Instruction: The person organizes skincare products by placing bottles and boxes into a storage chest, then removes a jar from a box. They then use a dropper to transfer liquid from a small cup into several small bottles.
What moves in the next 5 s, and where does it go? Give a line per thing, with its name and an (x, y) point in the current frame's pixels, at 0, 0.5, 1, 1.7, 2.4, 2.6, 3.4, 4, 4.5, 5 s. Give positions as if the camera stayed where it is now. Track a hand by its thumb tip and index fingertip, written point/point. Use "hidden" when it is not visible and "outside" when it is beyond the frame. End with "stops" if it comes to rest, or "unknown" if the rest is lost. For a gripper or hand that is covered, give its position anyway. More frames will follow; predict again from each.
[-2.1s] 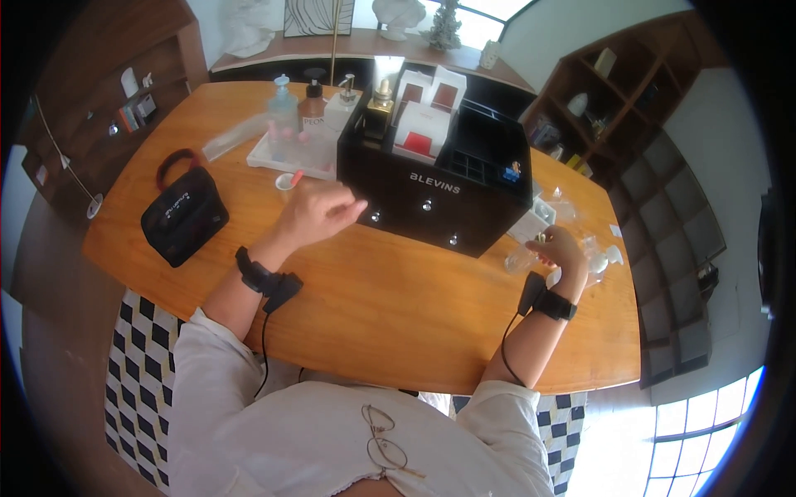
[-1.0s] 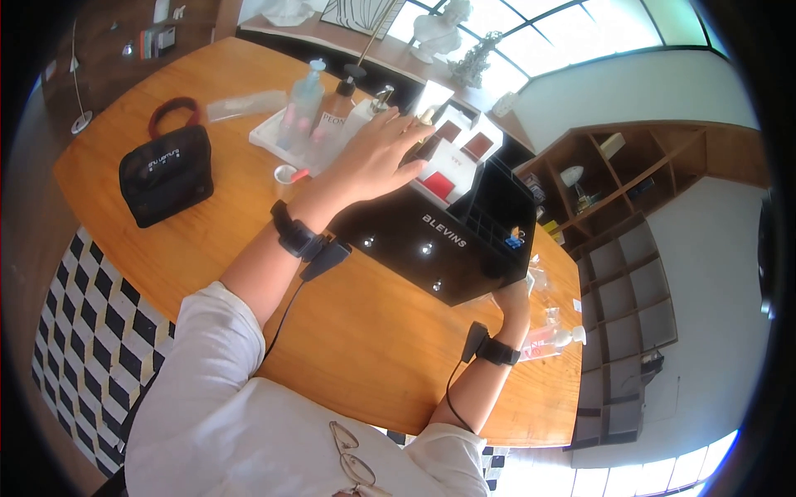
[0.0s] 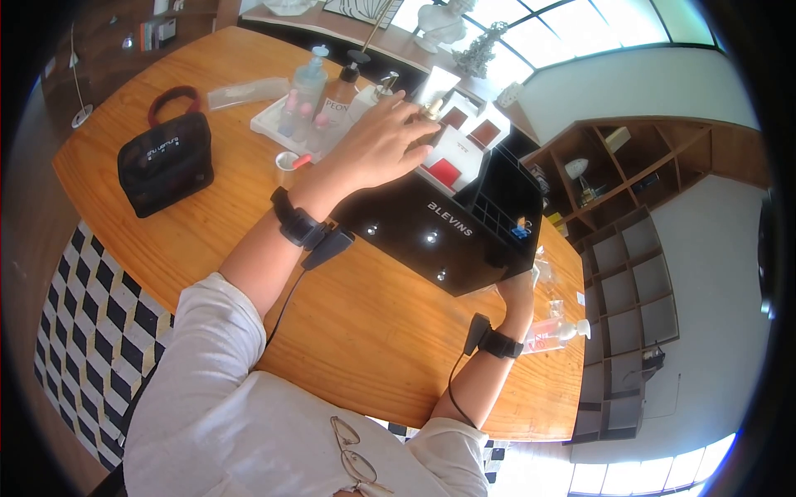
gold glass dropper bottle: (424, 118) (423, 119) (423, 120) (424, 124) (429, 99) (441, 225) (390, 285) stops
left hand: (426, 147)/(434, 125) (426, 148)/(435, 128) (426, 148)/(435, 127) (423, 140)/(434, 131) (429, 111)/(442, 91) (441, 246)/(453, 241) (384, 264)/(394, 277) (451, 174)/(471, 141) (448, 176)/(462, 137) (454, 171)/(461, 135)

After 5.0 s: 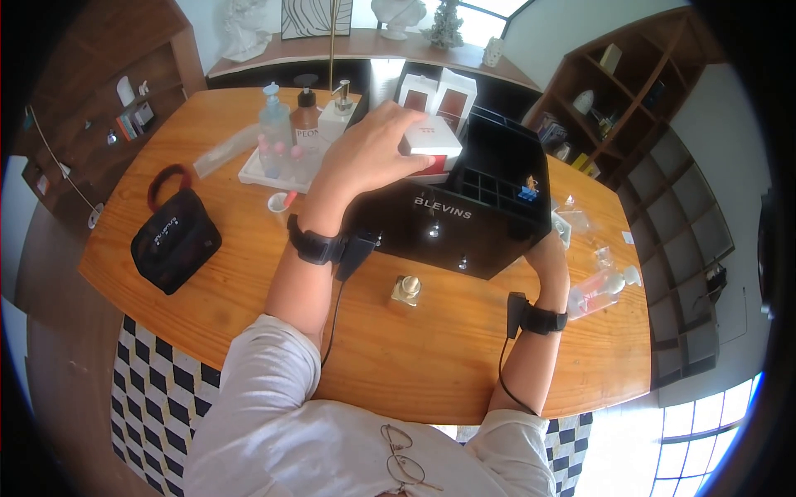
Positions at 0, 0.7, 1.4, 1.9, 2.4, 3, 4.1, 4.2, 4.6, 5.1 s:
square white and red box: (430, 147) (432, 145) (430, 145) (427, 142) (425, 101) (335, 274) (357, 279) stops
left hand: (427, 157)/(422, 117) (426, 157)/(422, 116) (425, 157)/(424, 111) (428, 154)/(428, 95) (424, 115)/(398, 29) (334, 302)/(316, 207) (418, 123)/(431, 79) (415, 126)/(428, 77) (410, 128)/(423, 80) (412, 118)/(417, 83)

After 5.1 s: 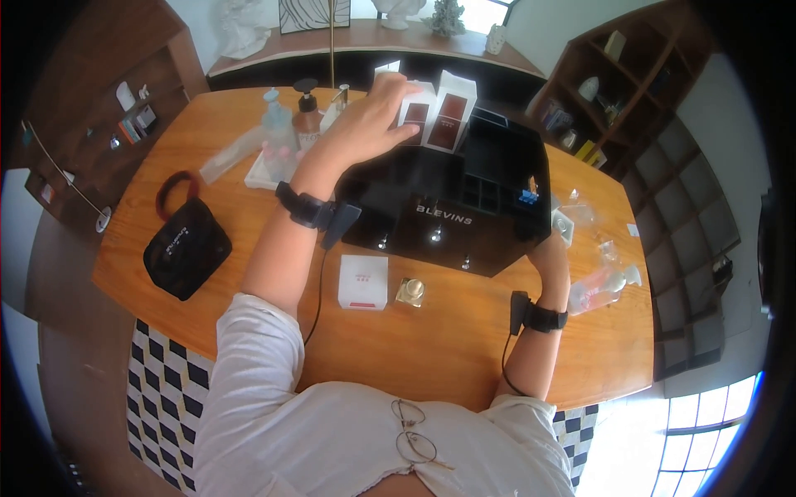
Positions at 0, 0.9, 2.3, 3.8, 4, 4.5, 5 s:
small white carton with brown panel: (415, 116) (403, 121) (401, 115) (404, 117) (409, 121) (400, 146) (400, 143)
left hand: (413, 124)/(416, 89) (412, 116)/(410, 89) (403, 110)/(409, 87) (403, 121)/(405, 79) (407, 121)/(404, 82) (406, 103)/(409, 104) (402, 102)/(411, 106)
right hand: (522, 231)/(529, 211) (532, 232)/(531, 221) (436, 101)/(435, 82) (408, 123)/(403, 92) (426, 126)/(414, 98) (540, 203)/(549, 184) (527, 195)/(532, 176)

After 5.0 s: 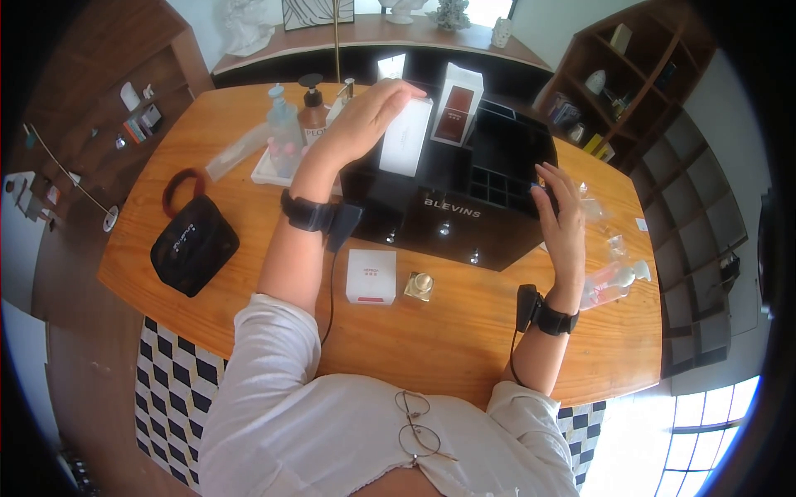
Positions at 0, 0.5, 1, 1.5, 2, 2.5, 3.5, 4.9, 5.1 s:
small white carton with brown panel: (405, 135) (418, 139) (451, 215) (491, 187) (471, 179) (468, 180) (464, 178) (458, 336) (466, 317)
left hand: (407, 95)/(417, 99) (426, 124)/(423, 78) (474, 263)/(418, 63) (443, 224)/(457, 135) (428, 204)/(453, 147) (423, 205)/(449, 153) (431, 208)/(435, 155) (452, 379)/(465, 320) (464, 358)/(471, 305)
right hand: (535, 187)/(540, 168) (543, 187)/(548, 165) (454, 261)/(516, 167) (511, 200)/(535, 153) (483, 203)/(522, 143) (484, 198)/(508, 151) (481, 204)/(510, 152) (484, 272)/(458, 271) (490, 265)/(465, 269)

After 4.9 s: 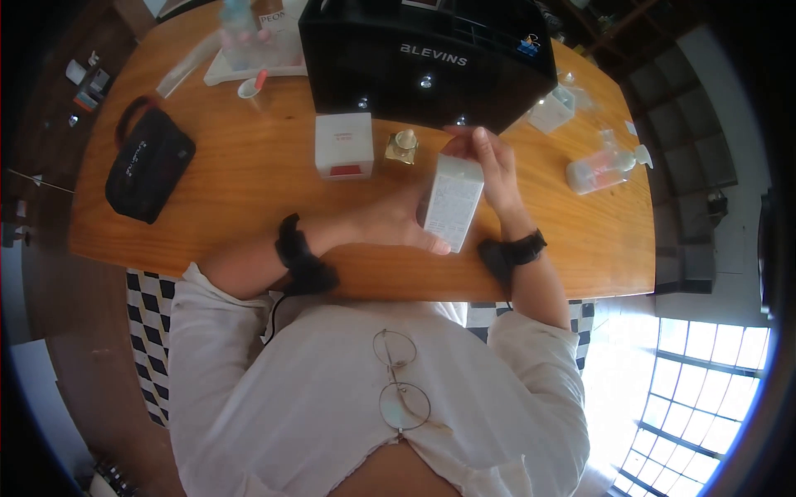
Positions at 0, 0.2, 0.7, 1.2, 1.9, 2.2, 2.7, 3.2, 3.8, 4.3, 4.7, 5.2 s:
small white carton with brown panel: (453, 203) (459, 186) (450, 160) stops
left hand: (453, 252)/(459, 186) (463, 230)/(463, 172) (455, 198)/(453, 154) (455, 192)/(455, 150) (437, 173)/(444, 146) (433, 164)/(441, 144) (429, 154)/(443, 149) (430, 153)/(443, 149) unknown
right hand: (477, 126)/(445, 131) (481, 126)/(451, 135) (477, 143)/(456, 126) (469, 153)/(452, 130) stops

